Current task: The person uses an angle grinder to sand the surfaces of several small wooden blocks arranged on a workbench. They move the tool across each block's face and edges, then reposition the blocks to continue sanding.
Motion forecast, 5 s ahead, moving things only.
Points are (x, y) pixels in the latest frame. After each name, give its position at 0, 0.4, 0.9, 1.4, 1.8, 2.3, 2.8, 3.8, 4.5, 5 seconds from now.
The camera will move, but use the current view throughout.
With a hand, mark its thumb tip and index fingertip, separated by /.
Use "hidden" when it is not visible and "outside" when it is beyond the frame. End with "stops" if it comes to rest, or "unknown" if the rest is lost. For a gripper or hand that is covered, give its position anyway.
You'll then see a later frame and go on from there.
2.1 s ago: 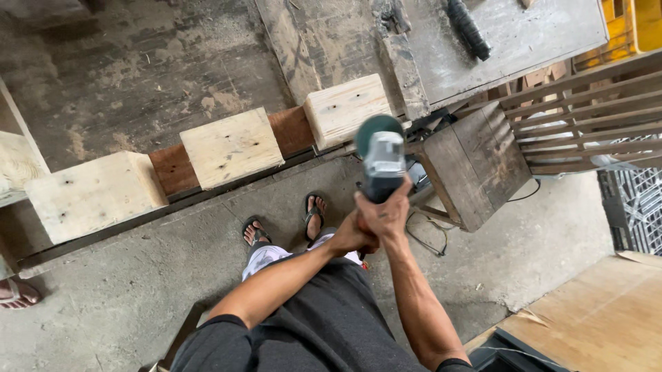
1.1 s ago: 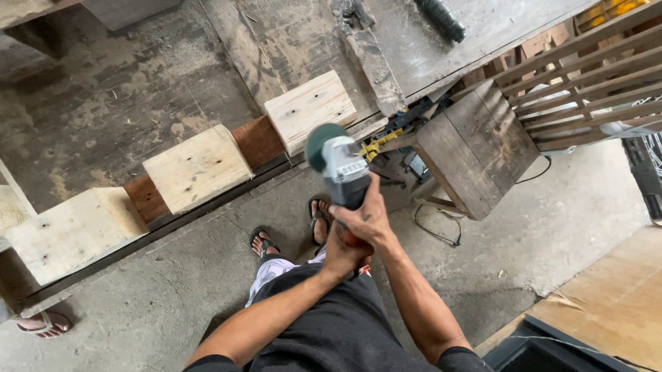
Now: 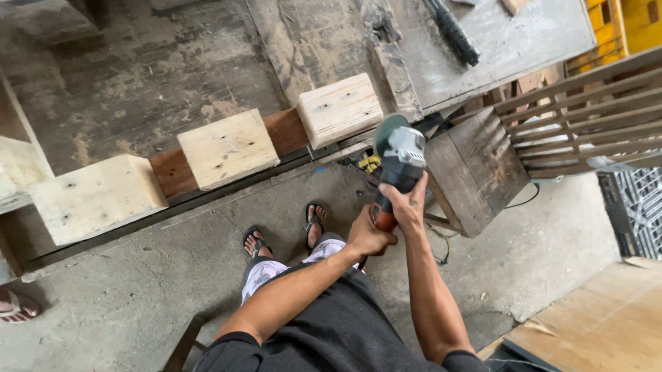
red and black angle grinder: (398, 176) (357, 181) (280, 186) (306, 178) (264, 166) (283, 125) (305, 155) (290, 164) (276, 164) (263, 141)
left hand: (397, 238)/(381, 211) (379, 245)/(367, 216) (335, 247)/(332, 227) (350, 244)/(345, 221) (302, 202)/(299, 183) (289, 158)/(284, 149) (349, 207)/(347, 187) (329, 232)/(333, 207) (325, 212)/(324, 189) (306, 197)/(311, 180)
right hand: (380, 181)/(406, 162) (336, 196)/(373, 160) (266, 210)/(296, 166) (287, 199)/(324, 164) (253, 194)/(273, 137) (277, 142)/(294, 93) (291, 177)/(318, 127) (269, 193)/(295, 141) (258, 189)/(281, 137) (244, 169)/(271, 122)

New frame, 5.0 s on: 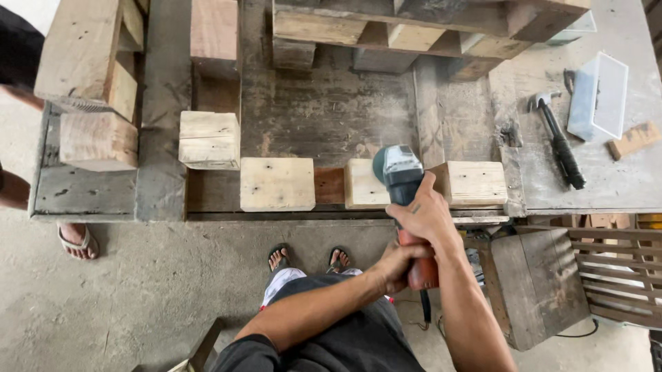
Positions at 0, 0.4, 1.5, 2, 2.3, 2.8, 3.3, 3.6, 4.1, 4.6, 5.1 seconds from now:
red and black angle grinder: (405, 192) (400, 188) (413, 218) (437, 193) (433, 190) (444, 187) (436, 221) (430, 186) (430, 187) (448, 233) (443, 216)
left hand: (427, 252)/(428, 238) (425, 246)/(426, 231) (434, 280)/(436, 262) (457, 255)/(457, 242) (459, 245)/(458, 231) (469, 244)/(469, 229) (468, 258)/(460, 235) (466, 227)/(456, 205) (473, 227)/(461, 207) (491, 285)/(481, 267) (486, 266)/(478, 247)
right hand: (385, 209)/(419, 180) (384, 204)/(418, 176) (402, 235)/(433, 206) (418, 211)/(453, 182) (417, 207)/(449, 179) (425, 204)/(459, 180) (425, 236)/(451, 202) (422, 204)/(440, 179) (422, 203)/(442, 174) (441, 252)/(460, 215) (436, 237)/(456, 193)

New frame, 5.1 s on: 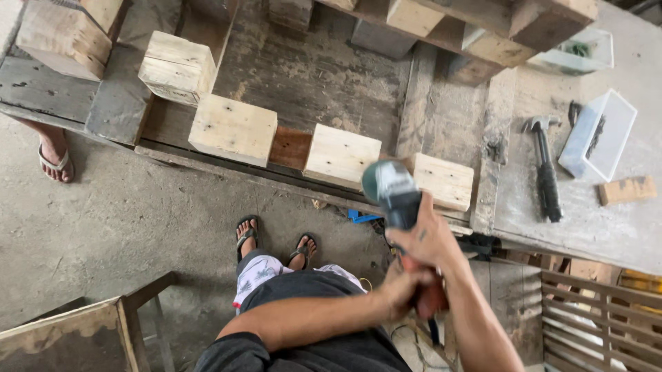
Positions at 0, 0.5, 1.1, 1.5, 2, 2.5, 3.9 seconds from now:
red and black angle grinder: (403, 212) (402, 227) (379, 210) (373, 203) (339, 207) (292, 198) (285, 221)
left hand: (433, 272)/(431, 252) (434, 283)/(432, 259) (408, 272)/(412, 255) (395, 266)/(404, 251) (351, 274)/(362, 256) (306, 265)/(319, 248) (262, 298)/(286, 281)
right hand: (390, 229)/(423, 192) (391, 240)/(423, 203) (367, 225)/(404, 190) (363, 215)/(409, 188) (320, 220)/(366, 190) (268, 210)/(315, 172) (247, 222)/(305, 207)

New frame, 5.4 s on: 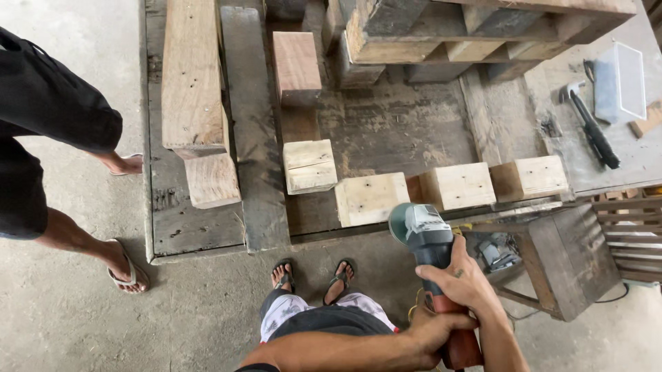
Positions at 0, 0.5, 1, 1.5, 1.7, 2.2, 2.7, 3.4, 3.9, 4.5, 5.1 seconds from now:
red and black angle grinder: (433, 254) (438, 251) (426, 238) (430, 236) (432, 240) (420, 258) (416, 255) (423, 212) (396, 198) (398, 201) (414, 214)
left hand: (472, 313)/(461, 289) (470, 311)/(461, 292) (461, 299)/(456, 280) (461, 299)/(455, 277) (463, 306)/(459, 288) (453, 321)/(447, 296) (448, 317)/(444, 295) (445, 276)/(447, 261) (431, 253)/(434, 237) (429, 257)/(432, 241) (434, 278)/(437, 260)
right hand: (419, 262)/(452, 235) (422, 258)/(456, 230) (411, 250)/(445, 223) (414, 247)/(448, 222) (417, 255)/(452, 233) (403, 269)/(438, 236) (400, 266)/(437, 238) (403, 226)/(444, 202) (382, 213)/(417, 181) (382, 219)/(417, 188) (394, 232)/(432, 200)

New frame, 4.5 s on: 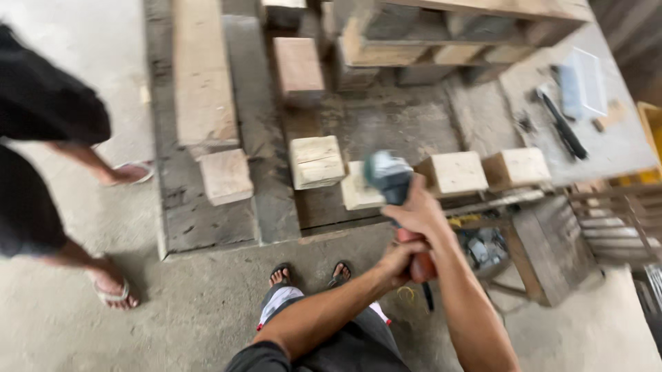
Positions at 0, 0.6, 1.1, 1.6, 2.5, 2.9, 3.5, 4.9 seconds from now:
red and black angle grinder: (397, 192) (412, 203) (388, 202) (386, 215) (443, 220) (420, 240) (493, 250) (547, 269)
plank with three pale wooden blocks: (455, 174) (455, 174) (455, 174) (455, 174) (455, 174) (455, 174) (455, 174) (438, 175)
left hand: (430, 241)/(430, 228) (435, 261)/(436, 245) (422, 251)/(422, 235) (423, 264)/(426, 246) (460, 278)/(462, 263) (432, 300)/(431, 277) (480, 306)/(461, 274) (426, 180)/(413, 154)
right hand: (384, 209)/(413, 180) (395, 221)/(428, 190) (379, 217)/(408, 185) (381, 229)/(410, 195) (425, 231)/(463, 210) (405, 251)/(437, 230) (485, 259)/(486, 245) (544, 267)/(543, 253)

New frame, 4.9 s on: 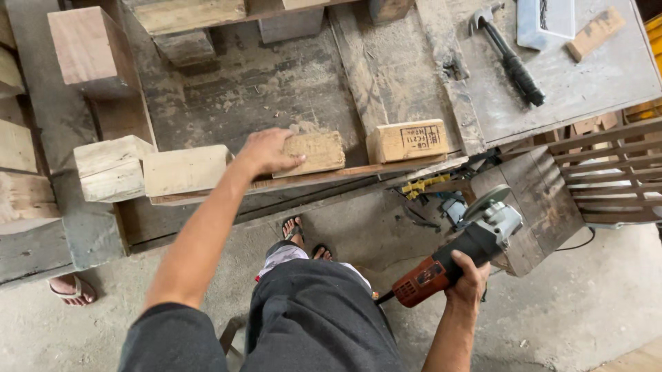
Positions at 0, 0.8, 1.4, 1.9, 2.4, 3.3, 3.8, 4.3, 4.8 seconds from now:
red and black angle grinder: (462, 255) (475, 191) (471, 192) (482, 200) (481, 190) (426, 183) (451, 179) (470, 180) (472, 176)
left hand: (306, 162)/(297, 129) (476, 260)/(481, 242) (484, 269)/(485, 249) (495, 272)/(493, 255) (494, 250)/(494, 236) (463, 244)/(467, 224) (472, 241)/(478, 222) (494, 231)/(494, 212) (503, 223)/(499, 209)
right hand: (457, 254)/(463, 236) (455, 193)/(502, 180) (448, 200)/(492, 176) (460, 202)/(506, 185) (463, 192)/(506, 176) (417, 194)/(453, 161) (432, 191)/(471, 167) (456, 185)/(495, 168) (456, 178)/(495, 161)

